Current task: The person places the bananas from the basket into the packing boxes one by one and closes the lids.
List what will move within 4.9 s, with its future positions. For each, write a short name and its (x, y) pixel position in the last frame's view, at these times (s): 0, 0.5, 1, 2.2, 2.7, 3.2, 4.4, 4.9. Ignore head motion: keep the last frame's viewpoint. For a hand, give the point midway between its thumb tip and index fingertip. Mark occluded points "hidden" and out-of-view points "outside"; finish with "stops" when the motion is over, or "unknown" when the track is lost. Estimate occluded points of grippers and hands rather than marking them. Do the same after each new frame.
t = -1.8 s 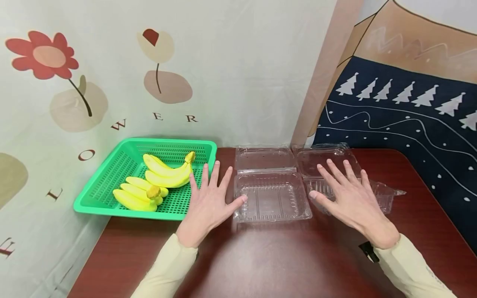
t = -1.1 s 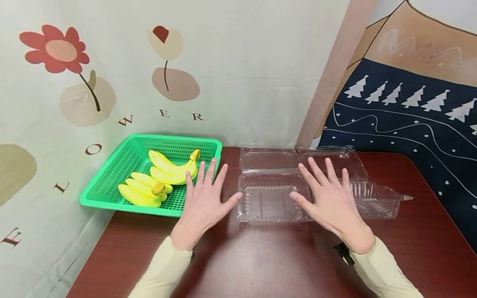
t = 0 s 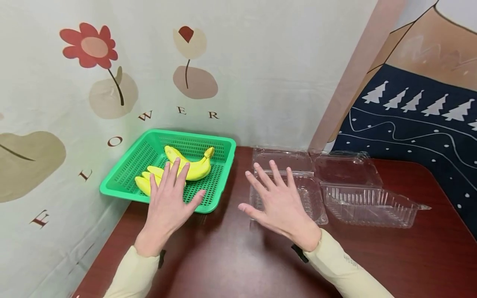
bunch of yellow bananas: (146, 181) (146, 181) (146, 181) (170, 182) (162, 176) (169, 176) hidden (262, 181)
left hand: (189, 178) (169, 175) (166, 178) (159, 185) (141, 170) (150, 169) (205, 177) (250, 184)
right hand: (236, 189) (216, 202) (202, 217) unknown

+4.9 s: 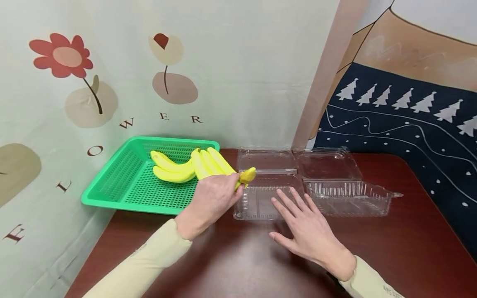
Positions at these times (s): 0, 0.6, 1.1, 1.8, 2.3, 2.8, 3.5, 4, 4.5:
bunch of yellow bananas: (216, 168) (251, 179) (259, 184) (261, 191) (262, 191) (272, 197) stops
left hand: (231, 183) (268, 192) (278, 195) (281, 201) (285, 200) (273, 204) (261, 202) stops
right hand: (265, 218) (285, 216) (290, 218) stops

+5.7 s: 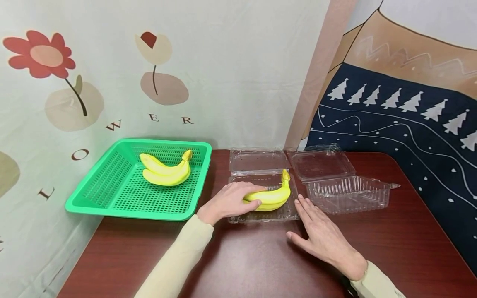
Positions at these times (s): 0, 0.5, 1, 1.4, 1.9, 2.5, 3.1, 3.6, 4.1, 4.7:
left hand: (257, 197) (245, 181) (225, 165) (221, 163) (222, 163) (228, 167) (229, 169) (230, 169) (230, 169) (228, 166)
right hand: (286, 218) (283, 203) (282, 176) (283, 167) stops

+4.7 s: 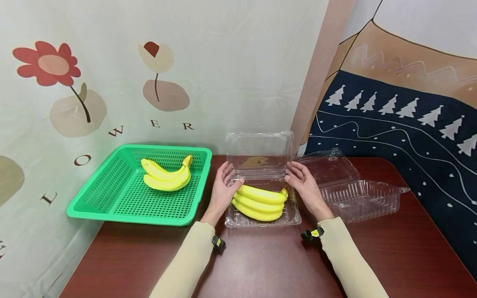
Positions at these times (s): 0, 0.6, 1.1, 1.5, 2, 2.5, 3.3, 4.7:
clear plastic clamshell box: (261, 187) (261, 188) (262, 192) (262, 195) (263, 200) (263, 201) stops
left hand: (228, 170) (225, 169) (218, 170) (215, 173) (214, 177) (217, 181) (220, 185) (224, 196)
right hand: (282, 169) (284, 171) (286, 171) (292, 171) (297, 174) (294, 178) (296, 183) (293, 200)

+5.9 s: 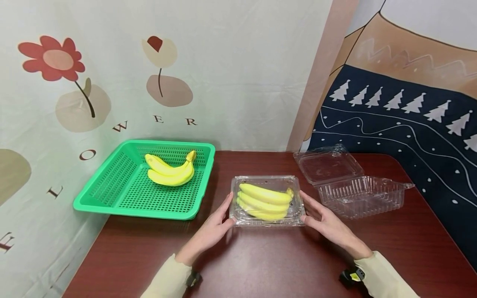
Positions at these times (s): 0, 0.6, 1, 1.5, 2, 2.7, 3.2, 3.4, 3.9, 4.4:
bunch of yellow bananas: (264, 202) (264, 202) (264, 202) (264, 202) (264, 202) (261, 198) (258, 195) (258, 194) stops
clear plastic clamshell box: (267, 201) (266, 201) (266, 201) (266, 199) (265, 199) (263, 197) (261, 194) (259, 193) stops
left hand: (228, 205) (227, 206) (227, 205) (226, 205) (225, 205) (224, 203) (222, 199) stops
right hand: (294, 205) (294, 206) (294, 206) (293, 205) (292, 205) (289, 203) (286, 200) (287, 197) stops

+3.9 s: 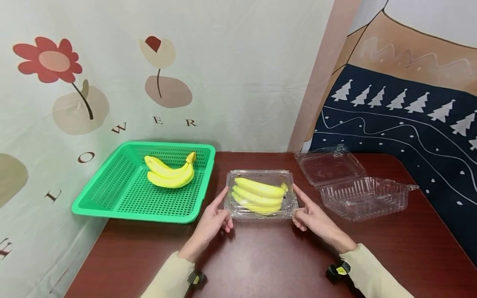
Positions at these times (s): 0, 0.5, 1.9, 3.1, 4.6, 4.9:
left hand: (222, 200) (221, 199) (219, 186) (227, 193) (256, 194) (270, 200)
right hand: (287, 200) (285, 199) (283, 191) (293, 189) (385, 165) (406, 168)

